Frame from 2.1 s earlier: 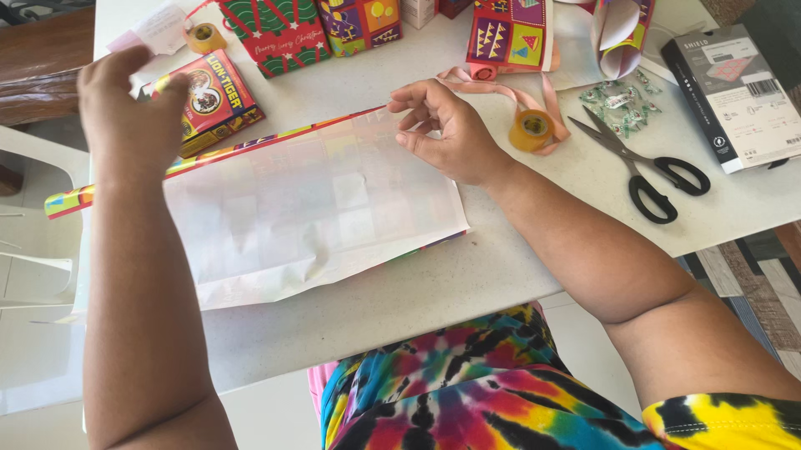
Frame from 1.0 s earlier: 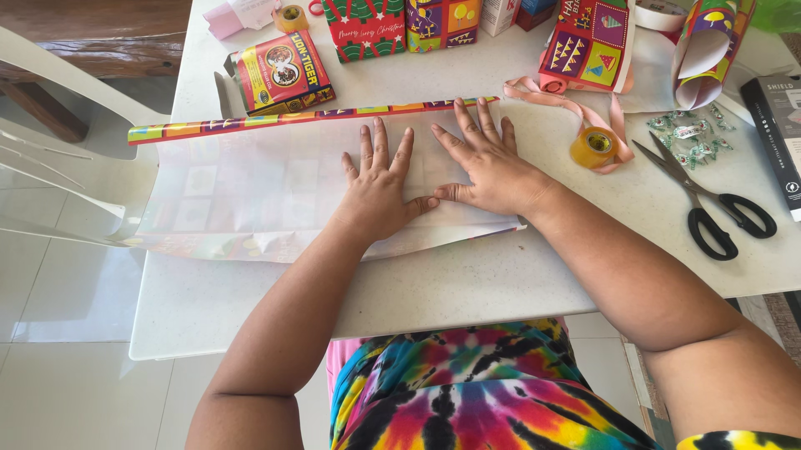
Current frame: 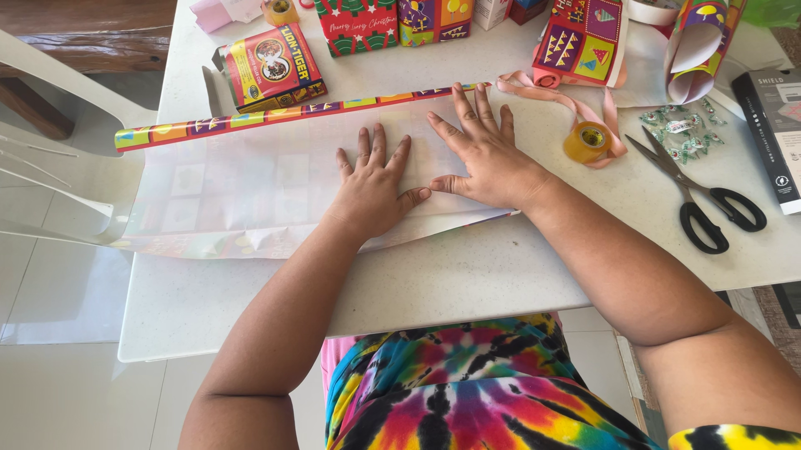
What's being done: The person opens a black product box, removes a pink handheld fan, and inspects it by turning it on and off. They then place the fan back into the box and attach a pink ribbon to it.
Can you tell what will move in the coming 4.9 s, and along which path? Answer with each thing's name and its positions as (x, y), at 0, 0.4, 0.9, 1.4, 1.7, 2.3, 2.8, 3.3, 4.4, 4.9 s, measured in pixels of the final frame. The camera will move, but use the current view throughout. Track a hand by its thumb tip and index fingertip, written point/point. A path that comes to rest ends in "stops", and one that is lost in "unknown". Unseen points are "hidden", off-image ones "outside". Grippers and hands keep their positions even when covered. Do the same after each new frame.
black phone case box: (776, 135) (776, 135) (776, 135) (776, 135) (790, 127) (798, 118) hidden (447, 86) (376, 122) (362, 110)
left hand: (434, 192)/(404, 136) (434, 193)/(404, 135) (431, 190)/(402, 131) (435, 191)/(413, 126) (438, 191)/(418, 128) (440, 194)/(425, 133) (444, 189)/(431, 128) (424, 159)/(410, 101) (352, 130)/(364, 127) (360, 130)/(371, 129)
right hand: (432, 189)/(430, 116) (433, 188)/(430, 115) (446, 158)/(457, 77) (682, 85)/(748, 29) (733, 147)/outside (732, 163)/outside (734, 78)/(683, 28) (529, 91)/(467, 80) (507, 99)/(493, 95) (495, 107)/(467, 93)

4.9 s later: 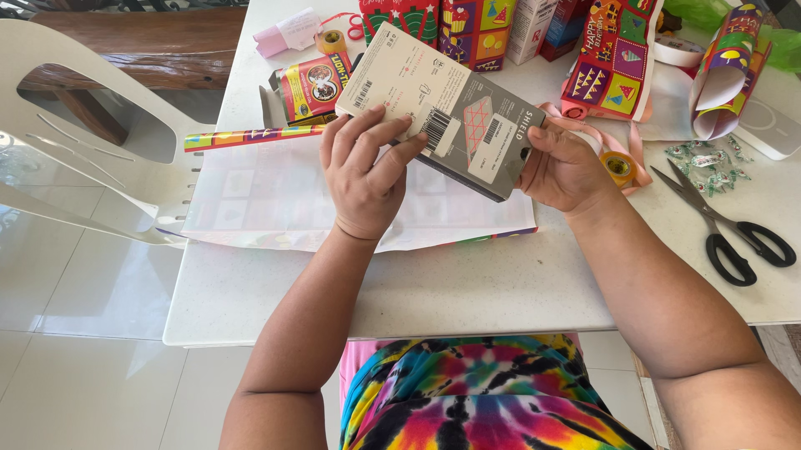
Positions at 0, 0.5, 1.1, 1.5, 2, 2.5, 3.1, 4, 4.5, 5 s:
black phone case box: (441, 112) (440, 102) (459, 116) (458, 129) (435, 182) (437, 189) (450, 198) (441, 196) stops
yellow tape roll: (616, 169) (616, 169) (616, 169) (616, 169) (616, 169) (606, 166) (509, 155) (465, 170) (472, 167) (475, 165)
left hand: (407, 143)/(421, 141) (410, 144)/(425, 144) (426, 146)/(411, 117) (417, 135)/(409, 106) (412, 155)/(412, 138) (422, 163)/(419, 147) (456, 172)/(456, 140) (467, 178)/(465, 147) (466, 184)/(463, 144) (469, 186)/(466, 143)
right hand: (534, 129)/(507, 115) (528, 129)/(509, 117) (574, 99)/(526, 109) (524, 145)/(513, 117) (580, 157)/(597, 125) (603, 192)/(602, 144) (517, 187)/(511, 134) (474, 193)/(490, 152) (471, 202)/(484, 143) (487, 190)/(483, 144)

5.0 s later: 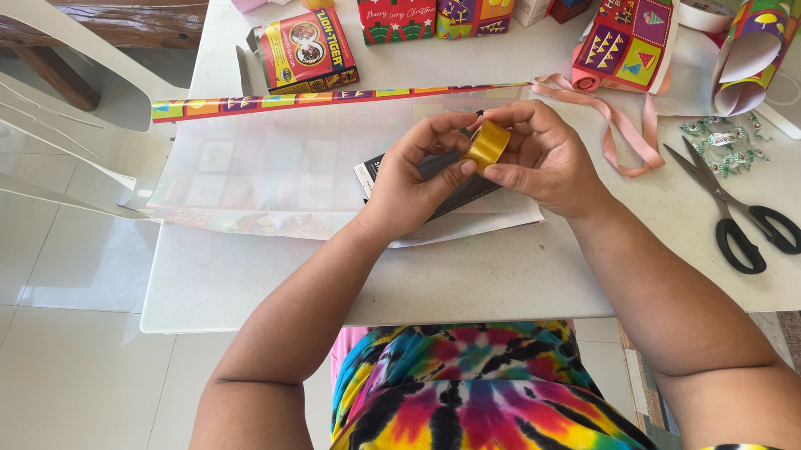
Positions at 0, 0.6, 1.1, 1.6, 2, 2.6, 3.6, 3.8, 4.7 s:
yellow tape roll: (487, 146) (482, 147) (476, 149) (470, 152) (478, 166) (483, 174) (464, 127) (462, 117) (462, 114)
left hand: (475, 167)/(473, 119) (477, 169)/(475, 120) (480, 176)/(483, 144) (476, 176)/(476, 145) (478, 187)/(488, 154) (484, 205)/(482, 170) (487, 209)/(475, 160) stops
right hand: (494, 172)/(492, 120) (481, 180)/(490, 123) (498, 158)/(485, 124) (484, 180)/(477, 132) (509, 167)/(471, 140) (521, 155)/(484, 151) (514, 169)/(481, 150) (513, 171)/(480, 155) (508, 172)/(479, 162)

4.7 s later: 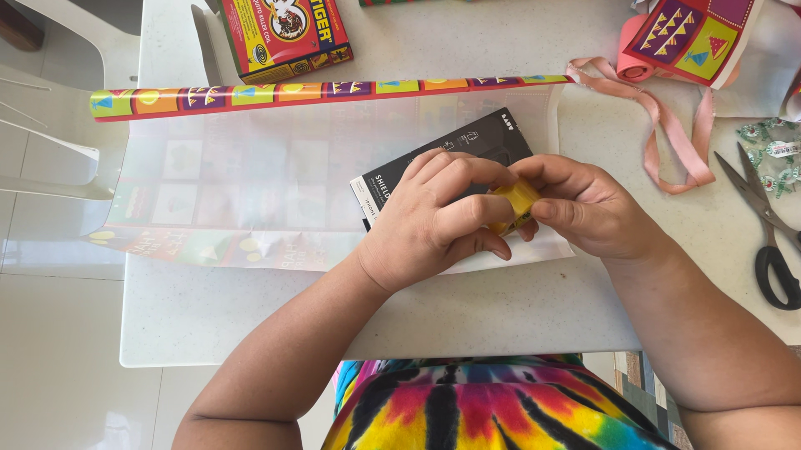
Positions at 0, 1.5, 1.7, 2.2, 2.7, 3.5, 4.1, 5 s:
yellow tape roll: (513, 205) (513, 207) (515, 202) (521, 174) (521, 174) (516, 174) (532, 170) (536, 173)
left hand: (513, 259)/(505, 215) (516, 256)/(495, 213) (517, 252)/(485, 209) (492, 199)/(487, 181) (483, 192)/(479, 184) (475, 183)/(470, 172) (504, 181)/(505, 146) (493, 166)/(498, 156)
right hand: (545, 204)/(506, 179) (545, 196)/(503, 178) (545, 196)/(505, 174) (520, 206)/(523, 159) (508, 208)/(521, 165) (505, 213)/(520, 171) (518, 206)/(538, 167) (518, 211)/(547, 180)

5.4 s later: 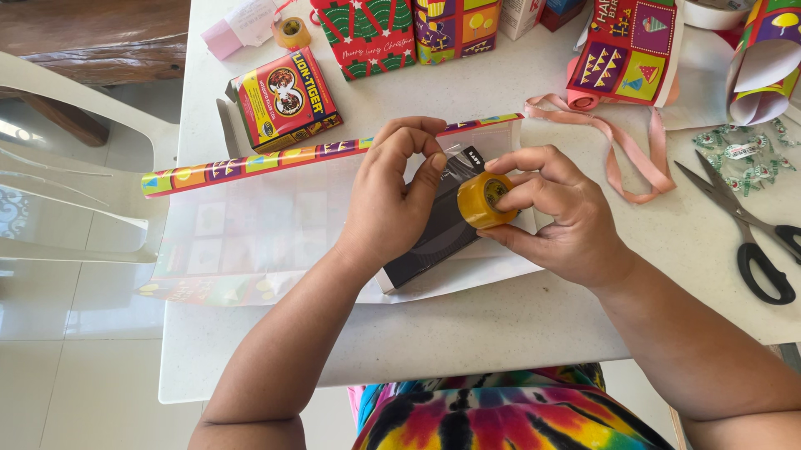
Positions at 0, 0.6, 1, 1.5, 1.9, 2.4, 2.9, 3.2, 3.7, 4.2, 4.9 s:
yellow tape roll: (486, 200) (479, 189) (471, 188) (492, 186) (507, 189) (492, 186) (478, 193) (470, 192) (477, 191) (463, 186) (448, 175)
black-handled scissors: (745, 220) (745, 220) (745, 220) (762, 210) (747, 211) (763, 220) (797, 186) (697, 187) outside (624, 187) (571, 196)
clear plastic wrapper with green print: (743, 155) (743, 155) (743, 155) (743, 155) (743, 155) (743, 155) (783, 135) (635, 143) (742, 104) (586, 128) (527, 143)
left hand: (440, 160)/(433, 157) (465, 153)/(457, 144) (467, 151)/(464, 139) (480, 159)/(477, 147) (495, 160)/(490, 149) (484, 155)/(477, 141) (471, 162)/(462, 152) (464, 164)/(455, 154) (469, 164)/(460, 153) (456, 161)/(445, 151) (458, 156)/(442, 115)
right hand: (482, 233)/(503, 210) (487, 211)/(494, 206) (488, 212)/(492, 183) (768, 266)/outside (756, 273)/outside (763, 269)/outside (693, 239)/(739, 192) (704, 239)/(763, 185) outside/(746, 187) (631, 266)/(647, 177) (587, 257)/(604, 175)

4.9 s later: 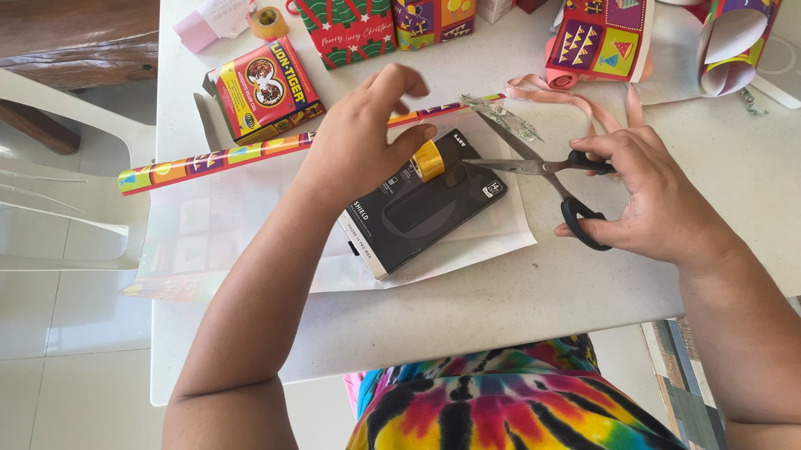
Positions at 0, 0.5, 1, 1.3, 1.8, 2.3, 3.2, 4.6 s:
yellow tape roll: (427, 160) (427, 160) (427, 160) (427, 160) (427, 160) (420, 164) (413, 167) (415, 134)
black-handled scissors: (547, 169) (591, 185) outside outside (707, 152) (541, 143) (480, 137) (612, 145)
clear plastic wrapper with green print: (502, 117) (561, 61) (736, 135) (766, 133) (750, 134) stops
left hand: (435, 132)/(417, 92) (511, 49)/(523, 37) (676, 119)/(684, 119) (701, 141)/(711, 135) (465, 95)/(464, 56) (419, 142)/(406, 133) (422, 139)/(433, 105) (402, 109)/(401, 75)
right hand: (565, 229)/(578, 147) (603, 263)/(610, 166) outside outside (689, 228)/(727, 133) (586, 180)/(572, 113) (532, 155)/(504, 105) (650, 181)/(654, 130)

